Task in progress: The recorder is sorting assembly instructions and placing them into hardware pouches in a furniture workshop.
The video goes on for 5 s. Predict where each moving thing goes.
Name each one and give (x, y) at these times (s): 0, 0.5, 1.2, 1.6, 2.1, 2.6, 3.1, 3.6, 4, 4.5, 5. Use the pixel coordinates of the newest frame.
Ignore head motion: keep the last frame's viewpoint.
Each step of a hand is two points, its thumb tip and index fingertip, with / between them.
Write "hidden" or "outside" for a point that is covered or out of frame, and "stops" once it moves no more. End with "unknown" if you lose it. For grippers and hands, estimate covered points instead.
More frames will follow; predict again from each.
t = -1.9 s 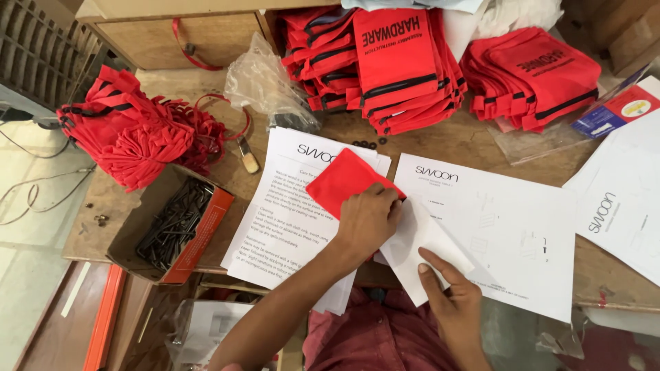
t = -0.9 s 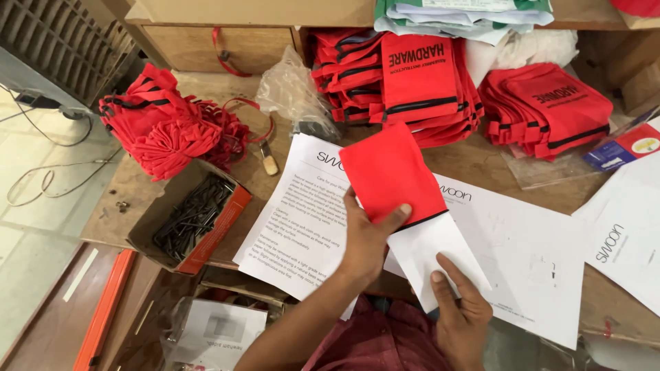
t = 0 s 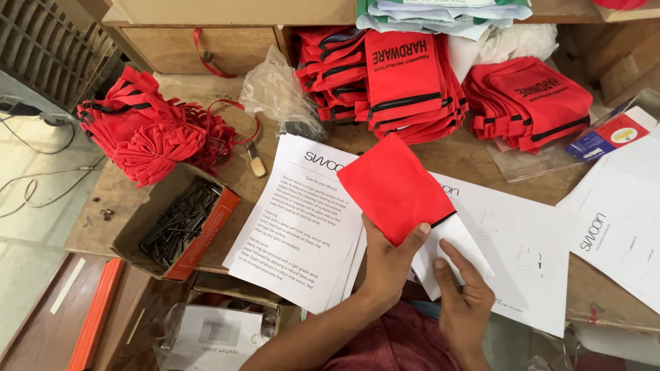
red hardware pouch: (396, 190) (391, 185) (407, 203) (406, 202) (385, 213) (392, 209) (400, 199) (430, 194) (434, 201) (430, 202) (377, 156)
folded white instruction sheets: (450, 253) (442, 249) (452, 252) (388, 265) (395, 257) (401, 248) (456, 255) (449, 255) (447, 262) hidden hidden
left hand: (424, 226)/(394, 197) (422, 225)/(392, 202) (433, 259)/(374, 212) (404, 262)/(400, 231) (405, 256)/(407, 239) (407, 249)/(404, 244) (427, 256)/(424, 241) (411, 260)/(402, 213) (413, 264)/(405, 219) (413, 250)/(403, 225) (387, 250)/(384, 234)
right hand: (438, 263)/(443, 244) (459, 266)/(457, 265) (459, 259)/(450, 259) (412, 272)/(413, 261) (415, 260)/(419, 241) (422, 261)/(426, 248) (437, 259)/(446, 253) (436, 261)/(440, 246) (438, 271)/(441, 256) (431, 260)/(436, 242) (427, 185)/(420, 163)

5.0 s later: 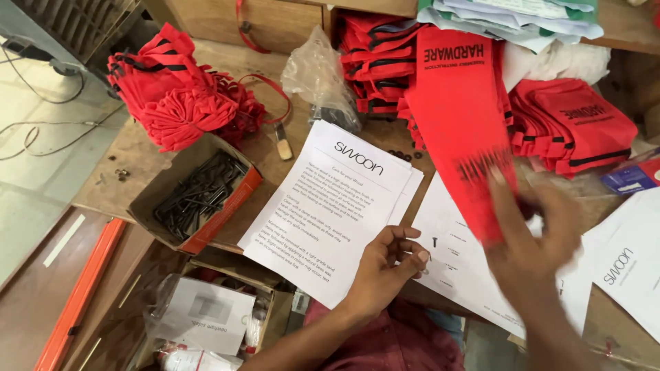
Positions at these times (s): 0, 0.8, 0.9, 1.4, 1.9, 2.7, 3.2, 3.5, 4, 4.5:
red hardware pouch: (466, 160) (436, 69) (448, 113) stops
assembly diagram sheet: (480, 258) (480, 258) (480, 258) (480, 258) (480, 258) (480, 258) (497, 259) (547, 232) (356, 237) (361, 234)
wood care sheet: (328, 211) (328, 211) (328, 211) (328, 211) (328, 211) (334, 214) (336, 209) (340, 224) (291, 233) (275, 236)
left hand: (424, 255)/(421, 237) (410, 274)/(411, 262) (410, 276)/(412, 264) (380, 304)/(376, 258) (339, 314)/(352, 285) (340, 280)/(338, 272) (326, 261)/(332, 248) (346, 302)/(366, 285) (317, 310)/(331, 305) (318, 288)/(298, 276)
right hand: (489, 197)/(490, 173) (435, 109)/(429, 91) (420, 111)/(429, 86) (449, 173)/(457, 148) (464, 316)/(463, 282) (503, 339)/(487, 303) (518, 310)/(518, 299) (541, 296)/(543, 288) (387, 294)/(388, 271) (394, 277)/(387, 255)

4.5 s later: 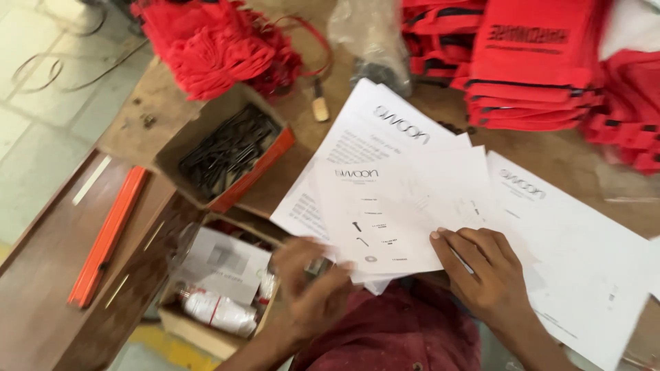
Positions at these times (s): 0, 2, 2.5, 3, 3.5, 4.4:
assembly diagram sheet: (410, 211) (490, 204) (478, 206) (483, 211) (484, 210) (478, 239)
left hand: (359, 268)/(341, 257) (380, 179)/(376, 157) (380, 182)/(382, 164) (377, 183)/(381, 167) (375, 185)/(380, 170) (424, 196)/(426, 181)

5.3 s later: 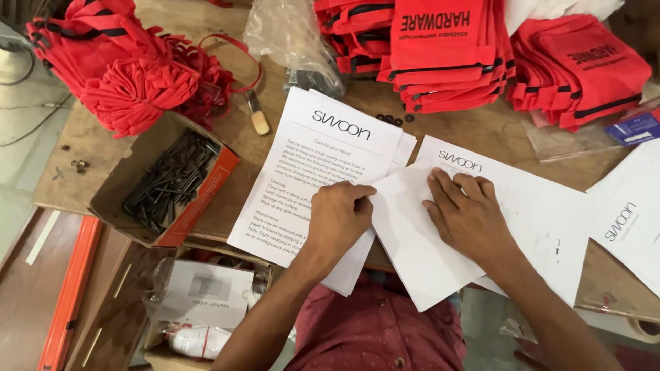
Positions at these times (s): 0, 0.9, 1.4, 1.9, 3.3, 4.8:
assembly diagram sheet: (425, 235) (466, 190) (429, 187) (435, 191) (445, 188) (446, 209)
left hand: (364, 201)/(372, 189) (394, 171)/(405, 153) (429, 267)/(423, 234) (417, 261)/(413, 241) (430, 240)/(438, 229) (429, 178)/(443, 167)
right hand: (428, 205)/(434, 178) (487, 214)/(486, 222) (472, 228)/(449, 190) (463, 228)/(426, 201) (484, 226)/(475, 199) (444, 209)/(457, 195)

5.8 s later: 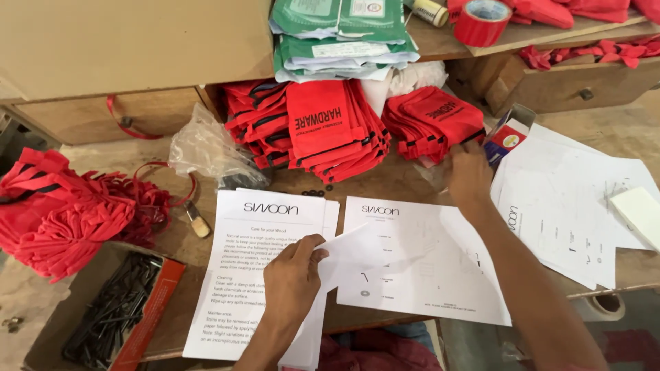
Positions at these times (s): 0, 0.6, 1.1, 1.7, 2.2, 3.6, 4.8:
assembly diagram sheet: (349, 256) (295, 269) (422, 216) (373, 217) (373, 217) (394, 277) (380, 276)
red hardware pouch: (443, 115) (344, 234) (328, 231) (339, 232) (334, 257) (319, 235) (323, 231)
left hand: (319, 251)/(318, 242) (269, 277)/(259, 266) (376, 249)/(366, 224) (381, 243)/(380, 231) (372, 242)/(372, 236) (351, 253)/(346, 252) (359, 241)/(356, 240)
right hand: (450, 157)/(455, 152) (359, 296)/(357, 282) (435, 246)/(461, 206) (390, 248)/(384, 244) (386, 243)/(379, 241) (411, 287)/(415, 247) (394, 281)/(393, 246)

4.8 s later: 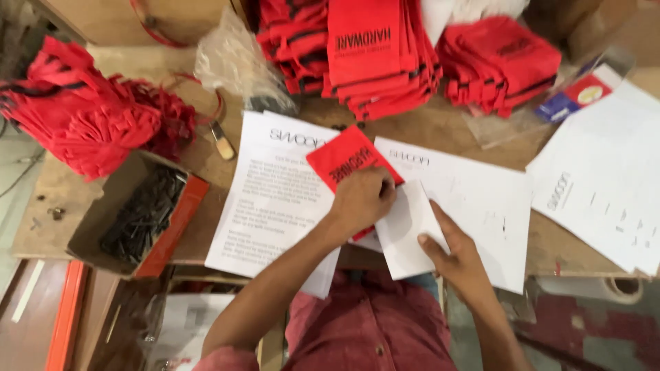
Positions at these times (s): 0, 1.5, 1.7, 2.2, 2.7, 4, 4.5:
assembly diagram sheet: (409, 229) (397, 239) (396, 240) (402, 225) (405, 234) (422, 245) (424, 243)
red hardware pouch: (353, 170) (358, 168) (351, 166) (359, 157) (377, 156) (388, 163) (388, 170)
left hand: (391, 187)/(387, 185) (355, 226)/(357, 200) (384, 212)/(374, 187) (393, 187)/(392, 185) (404, 190)/(409, 181) (393, 204)/(392, 183) (410, 220)/(406, 197)
right hand: (422, 235)/(428, 199) (408, 217)/(376, 194) (400, 215)/(400, 184) (416, 225)/(429, 209) (419, 220)/(420, 204) (436, 204)/(433, 211) (439, 200)/(445, 215)

